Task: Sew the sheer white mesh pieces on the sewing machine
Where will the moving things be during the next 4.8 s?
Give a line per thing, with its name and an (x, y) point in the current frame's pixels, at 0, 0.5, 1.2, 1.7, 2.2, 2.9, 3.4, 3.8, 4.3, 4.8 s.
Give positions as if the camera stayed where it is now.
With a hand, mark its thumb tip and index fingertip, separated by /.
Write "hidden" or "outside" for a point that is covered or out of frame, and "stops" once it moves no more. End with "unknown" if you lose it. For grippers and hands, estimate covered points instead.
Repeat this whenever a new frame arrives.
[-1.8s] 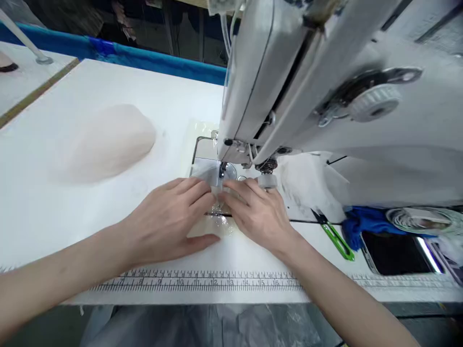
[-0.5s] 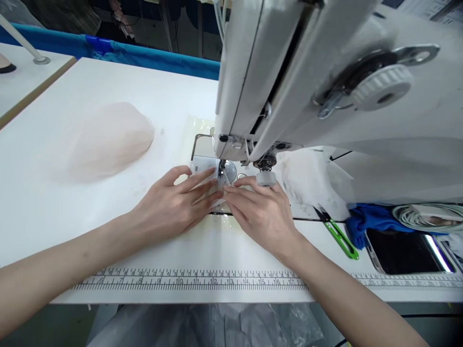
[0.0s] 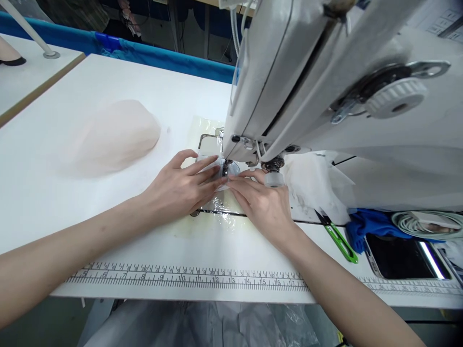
left hand: (215, 188)/(226, 181) (210, 193)/(224, 187) (213, 186)/(227, 182) (216, 188)/(226, 179) (205, 182)/(220, 182) (209, 185)/(225, 184) (205, 190)/(226, 184) (208, 190)/(227, 183) (209, 189)/(227, 182) (210, 193)/(225, 185)
right hand: (238, 186)/(229, 185) (231, 194)/(229, 188) (231, 189)/(230, 178) (230, 189)/(230, 177) (237, 200)/(220, 196) (239, 192)/(232, 187) (234, 188)/(233, 179) (233, 189)/(234, 181) (226, 201)/(230, 186) (235, 193)/(228, 196)

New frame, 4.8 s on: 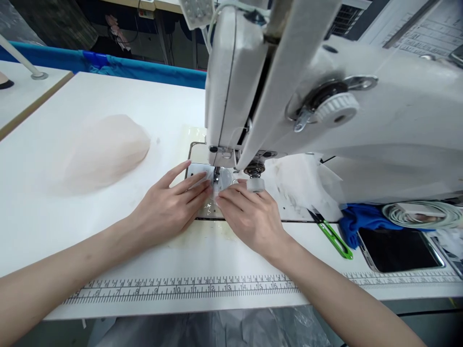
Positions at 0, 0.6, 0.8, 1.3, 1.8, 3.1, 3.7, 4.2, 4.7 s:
sheer white mesh piece: (215, 186) (214, 185) (214, 183) (213, 184) (211, 183) (190, 235) (109, 246) (81, 139) (101, 147)
left hand: (201, 201)/(215, 191) (201, 199)/(216, 188) (201, 198)/(214, 186) (203, 194)/(213, 182) (200, 189)/(211, 176) outside (81, 230)/(82, 234) (48, 95)/(59, 105) (74, 125)/(77, 118)
right hand: (225, 199)/(219, 202) (229, 194)/(219, 194) (222, 199)/(219, 197) (220, 200)/(218, 193) (222, 196)/(219, 185) (201, 206)/(180, 220) (143, 193)/(121, 214) (114, 137)/(109, 111) (122, 149)/(119, 116)

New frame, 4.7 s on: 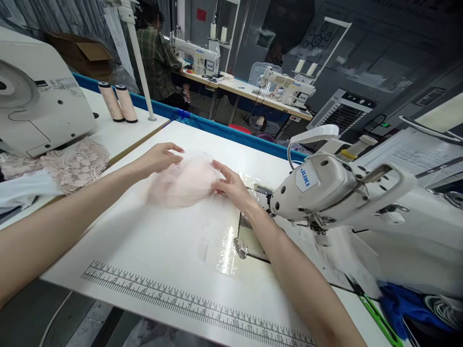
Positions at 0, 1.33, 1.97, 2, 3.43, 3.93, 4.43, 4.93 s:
sheer white mesh piece: hidden (332, 241) (337, 252) (338, 252) (274, 302) (272, 262) (266, 259) (267, 266)
left hand: (184, 160)/(183, 155) (214, 252)/(233, 234) (336, 269)/(337, 252) (335, 269)/(335, 252) (252, 244)/(249, 256) (273, 238)/(269, 238) (271, 245)/(261, 245) (271, 249)/(269, 249)
right hand: (213, 185)/(211, 161) (357, 261)/(337, 239) (356, 255)/(342, 241) (357, 255)/(343, 242) (302, 294)/(283, 283) (284, 251)/(277, 261) (275, 250)/(273, 252) (281, 250)/(277, 253)

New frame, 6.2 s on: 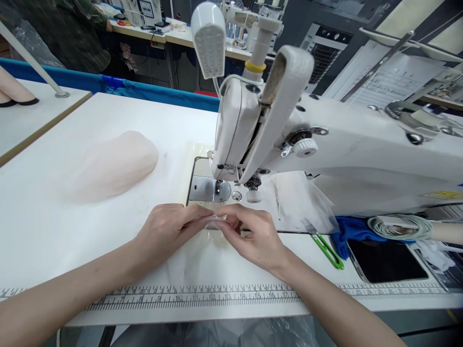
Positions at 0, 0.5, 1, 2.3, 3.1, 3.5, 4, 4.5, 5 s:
sheer white mesh piece: (210, 235) (214, 240) (212, 220) (218, 216) (219, 214) (217, 215) (223, 207) (218, 214) (217, 210)
left hand: (210, 219)/(211, 218) (209, 223)/(213, 226) (208, 218)/(209, 205) (212, 211)/(223, 199) (212, 208)/(219, 198) (204, 222)/(202, 227) (208, 205)/(216, 209) (211, 224)/(219, 223) (206, 221)/(220, 214)
right hand: (222, 222)/(214, 217) (225, 235)/(220, 248) (222, 209)/(215, 211) (225, 205)/(226, 199) (229, 203)/(228, 192) (235, 233)/(234, 241) (235, 208)/(226, 207) (231, 221)/(227, 226) (229, 218)/(224, 222)

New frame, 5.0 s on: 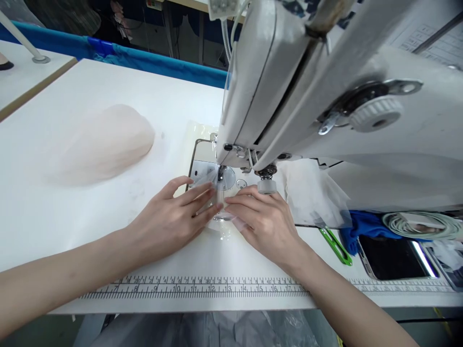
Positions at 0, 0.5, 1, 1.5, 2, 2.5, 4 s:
sheer white mesh piece: (219, 199) (221, 189) (225, 185) (222, 191) (220, 191) (220, 188) (220, 181)
left hand: (206, 211)/(222, 203) (208, 190)/(221, 187) (216, 184)/(220, 184) (216, 195)/(219, 196) (207, 200)/(223, 194) (211, 194)/(222, 188) (210, 183)/(220, 178)
right hand: (233, 208)/(226, 211) (233, 190)/(225, 186) (235, 184)/(230, 184) (235, 195)/(226, 196) (233, 201)/(225, 200) (232, 195)/(226, 196) (233, 189)/(224, 186)

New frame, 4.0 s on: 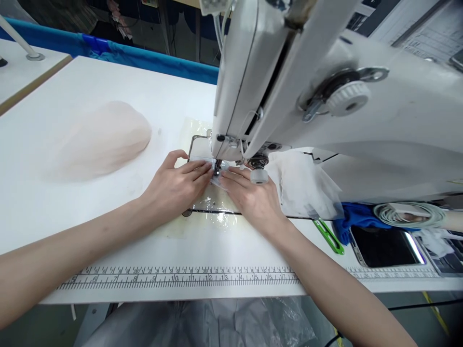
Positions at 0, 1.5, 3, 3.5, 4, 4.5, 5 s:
sheer white mesh piece: (216, 175) (217, 184) (214, 189) (215, 186) (216, 177) stops
left hand: (207, 177)/(216, 173) (214, 195)/(218, 180) (206, 201)/(211, 197) (198, 183)/(218, 175) (213, 180)/(216, 177) (218, 178)/(217, 174) (220, 179)/(214, 177)
right hand: (230, 183)/(221, 181) (224, 192)/(222, 192) (223, 205)/(220, 194) (230, 181)/(227, 184) (229, 174)/(227, 176) (229, 175)/(224, 173) (229, 174)/(226, 178)

